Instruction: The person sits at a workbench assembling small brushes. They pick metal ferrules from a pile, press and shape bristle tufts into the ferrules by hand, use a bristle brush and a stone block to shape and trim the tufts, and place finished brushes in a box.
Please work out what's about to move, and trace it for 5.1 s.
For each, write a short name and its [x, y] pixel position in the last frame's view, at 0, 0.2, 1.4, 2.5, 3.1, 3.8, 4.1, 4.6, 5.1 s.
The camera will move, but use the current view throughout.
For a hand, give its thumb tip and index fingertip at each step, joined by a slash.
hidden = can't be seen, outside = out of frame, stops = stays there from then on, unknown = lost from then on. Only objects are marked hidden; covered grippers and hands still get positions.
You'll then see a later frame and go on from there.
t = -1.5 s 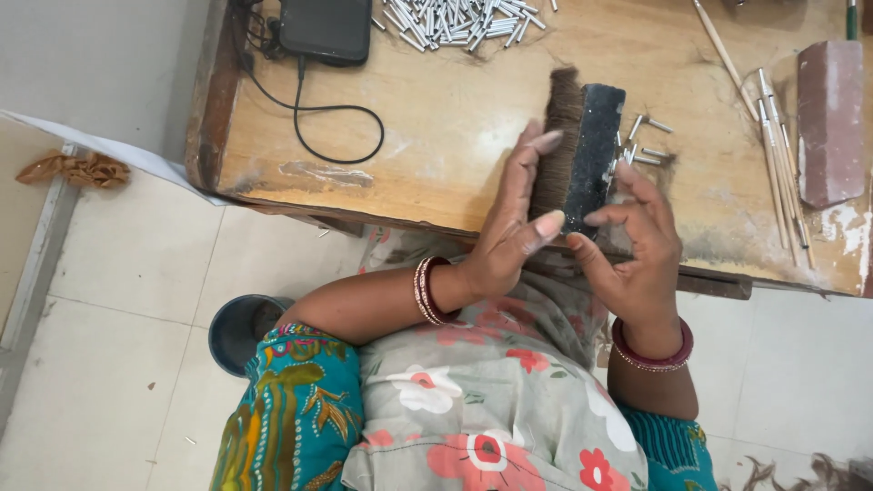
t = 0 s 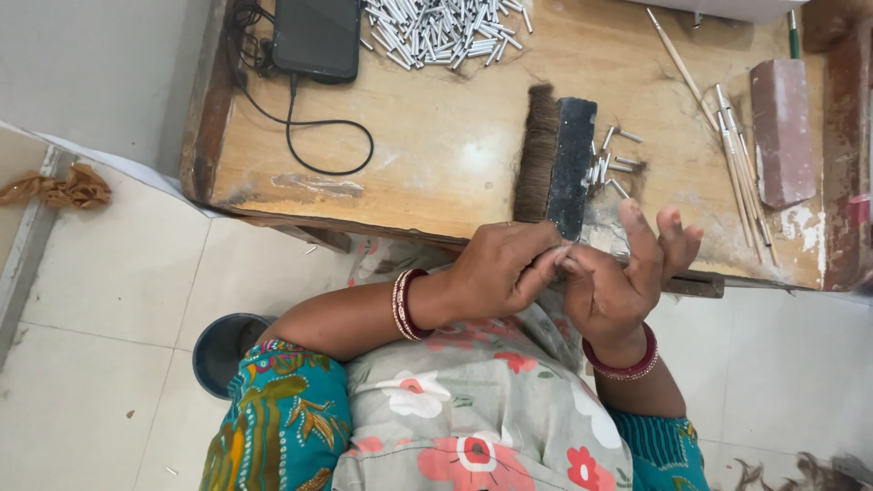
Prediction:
small brown bristle tuft: [563, 255] [601, 247] [616, 251] [593, 258] [588, 259] hidden hidden hidden hidden
left hand: [558, 255]/[553, 254] [527, 227]/[524, 231] [459, 39]/[455, 36] [562, 235]/[569, 231] [561, 248]/[566, 245] [560, 247]/[568, 246] [560, 245]/[570, 244] [548, 238]/[542, 151] [556, 245]/[541, 165]
right hand: [574, 250]/[570, 247] [614, 250]/[613, 249] [638, 249]/[645, 243] [597, 260]/[614, 256] [577, 262]/[609, 252] [577, 251]/[596, 250] [574, 248]/[588, 251] [614, 187]/[633, 180] [562, 236]/[577, 219]

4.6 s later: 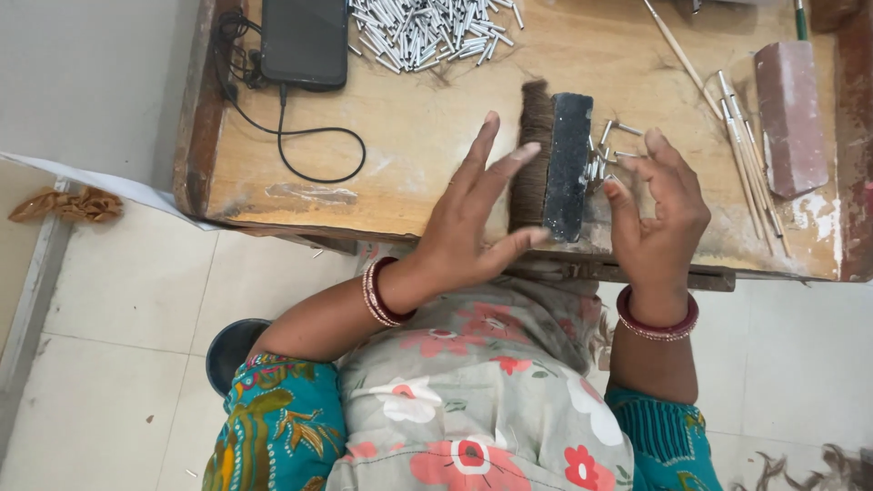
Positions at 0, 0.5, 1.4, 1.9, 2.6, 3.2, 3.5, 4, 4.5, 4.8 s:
small silver metal ferrule: hidden hidden hidden hidden hidden hidden hidden [587, 224] [585, 241] [578, 252]
small brown bristle tuft: hidden hidden [527, 219] [559, 242] [543, 237] [571, 244] [626, 253] [595, 238] [596, 249] [585, 262]
left hand: [542, 234]/[531, 146] [550, 241]/[533, 161] [517, 232]/[513, 219] [537, 237]/[528, 224] [529, 238]/[526, 239] [555, 231]/[545, 223] [431, 55]/[429, 47] [580, 219]/[586, 210] [563, 228]/[572, 226] [560, 244]/[567, 239]
right hand: [608, 180]/[627, 172] [558, 232]/[572, 214] [532, 221]/[538, 218] [567, 245]/[583, 243] [561, 262]/[570, 239] [571, 241]/[581, 236] [617, 248]/[624, 240] [609, 251]/[607, 239] [599, 260]/[608, 246] [580, 260]/[601, 257]

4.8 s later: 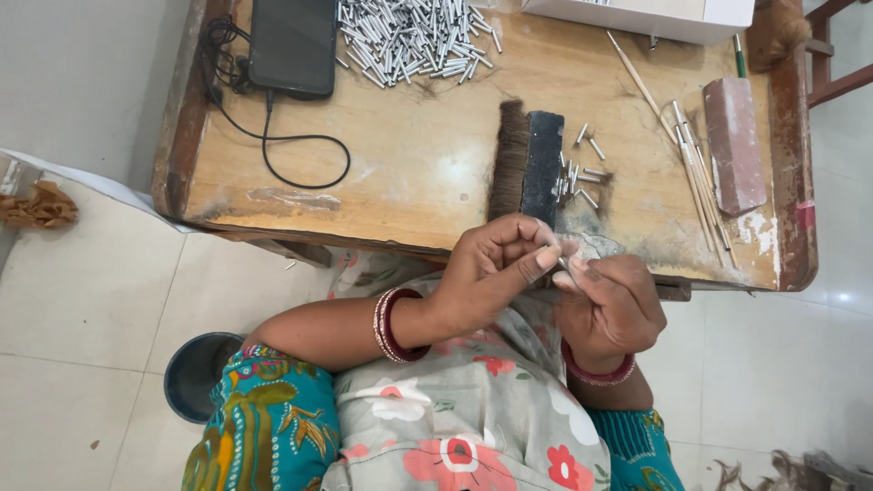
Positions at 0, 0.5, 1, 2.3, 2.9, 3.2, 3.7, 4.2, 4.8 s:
small brown bristle tuft: hidden hidden hidden hidden [510, 229] [546, 244] [549, 260] [543, 243] [585, 260]
left hand: [546, 255]/[552, 250] [543, 258]/[549, 252] [544, 262]/[555, 257] [472, 211]/[450, 157] [504, 240]/[497, 229] [495, 242]/[494, 226] [542, 266]/[535, 265] [539, 256]/[533, 258] [446, 84]/[449, 76]
right hand: [565, 270]/[585, 268] [561, 271]/[584, 263] [562, 260]/[574, 266] [514, 255]/[521, 248] [517, 229]/[522, 231] [549, 242]/[558, 237] [555, 265]/[558, 258] [532, 277]/[542, 243] [595, 261]/[600, 255]

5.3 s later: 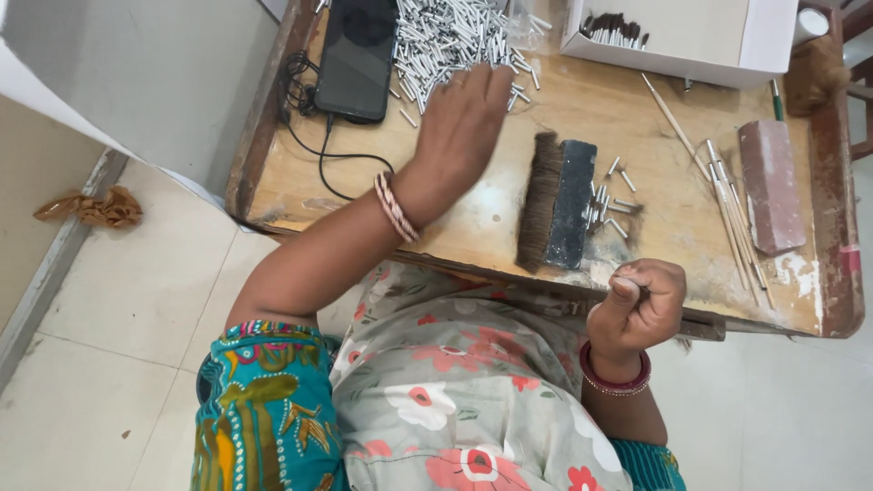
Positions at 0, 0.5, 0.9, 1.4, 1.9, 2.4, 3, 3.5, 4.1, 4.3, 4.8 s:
small silver metal ferrule: hidden [598, 273] [592, 281] [604, 285] [608, 289] [639, 168] stops
small brown bristle tuft: [633, 284] [611, 285] [601, 292] [603, 292] hidden hidden hidden hidden hidden hidden hidden
small brown bristle tuft: hidden hidden hidden hidden hidden hidden hidden [535, 247] [571, 266] [573, 273] [602, 277]
left hand: [493, 100]/[495, 89] [583, 262]/[588, 261] [569, 269]/[577, 267] [575, 279]/[580, 278] [575, 282]/[584, 278] [539, 279]/[542, 186] [524, 249]/[513, 177] [523, 260]/[531, 230] [530, 263]/[531, 239] [566, 271]/[554, 274] [538, 266]/[530, 268]
right hand: [623, 278]/[630, 273] [621, 295]/[622, 283] [603, 296]/[619, 295] [608, 287]/[619, 290] [593, 287]/[606, 289] [603, 251]/[628, 235] [562, 269]/[580, 264] [544, 248]/[552, 252] [581, 267]/[586, 265] [580, 277]/[589, 280] [603, 284]/[603, 282]

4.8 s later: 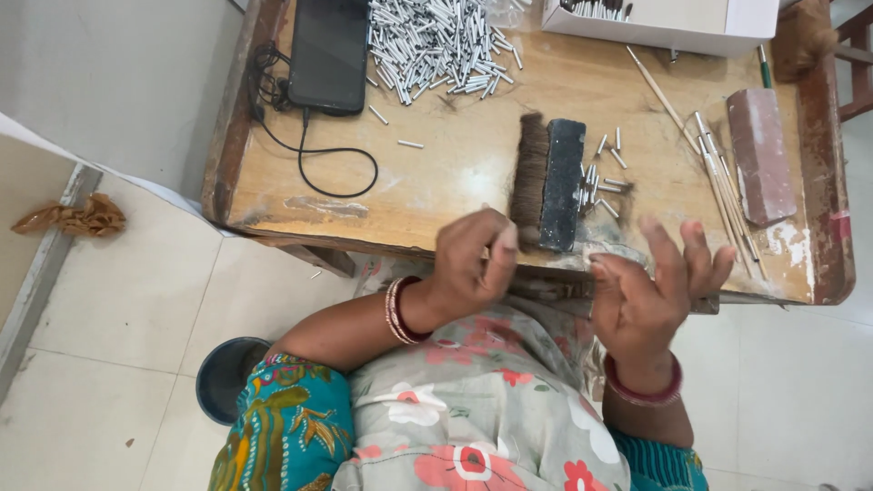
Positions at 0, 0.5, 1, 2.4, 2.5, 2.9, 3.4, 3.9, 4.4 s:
small silver metal ferrule: [411, 145] [411, 145] hidden [566, 267] [569, 271] [573, 279] [570, 286] [568, 285] [640, 157]
small brown bristle tuft: [589, 261] [553, 269] [601, 256] hidden hidden hidden hidden hidden hidden
left hand: [524, 253]/[516, 255] [548, 268]/[544, 273] [409, 141]/[416, 129] [546, 259]/[553, 255] [554, 264]/[559, 264] [557, 270]/[563, 269] [551, 278]/[556, 279] [550, 280]/[560, 275] [533, 181]/[527, 127]
right hand: [590, 268]/[591, 266] [549, 272]/[558, 263] [599, 255]/[604, 249] [566, 285]/[602, 275] [586, 275]/[599, 278] [572, 273]/[586, 273] [569, 280]/[580, 283] [576, 277]/[582, 288] [637, 199]/[658, 184]

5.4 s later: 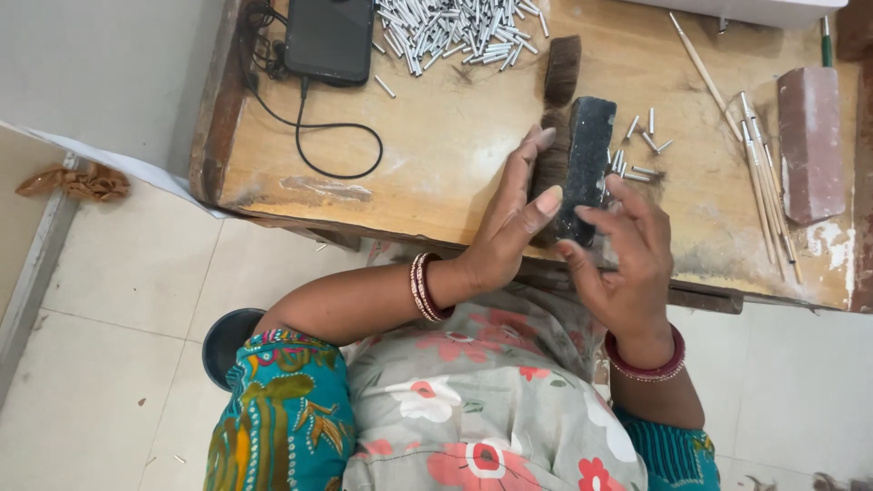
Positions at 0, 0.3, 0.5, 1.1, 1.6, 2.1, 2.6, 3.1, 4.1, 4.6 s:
short bundle of brown bristles: [562, 70] [562, 70] [562, 70] [552, 88] [575, 74] [566, 91] [573, 111] [609, 35] [578, 104] [571, 77]
left hand: [552, 197]/[549, 132] [529, 185]/[540, 125] [480, 158]/[471, 103] [488, 136]/[488, 99] [563, 42]/[572, 31] [549, 69]/[543, 32] [556, 125]/[558, 98] [573, 75]/[557, 21] [577, 60]/[585, 31] [540, 79]/[558, 70]
right hand: [560, 241]/[583, 211] [537, 237]/[549, 197] [569, 149]/[590, 87] [550, 86]/[553, 78] [575, 98]/[574, 63] [573, 128]/[566, 95] [574, 130]/[570, 99] [599, 58]/[604, 30] [554, 149]/[570, 84] [583, 248]/[598, 206]

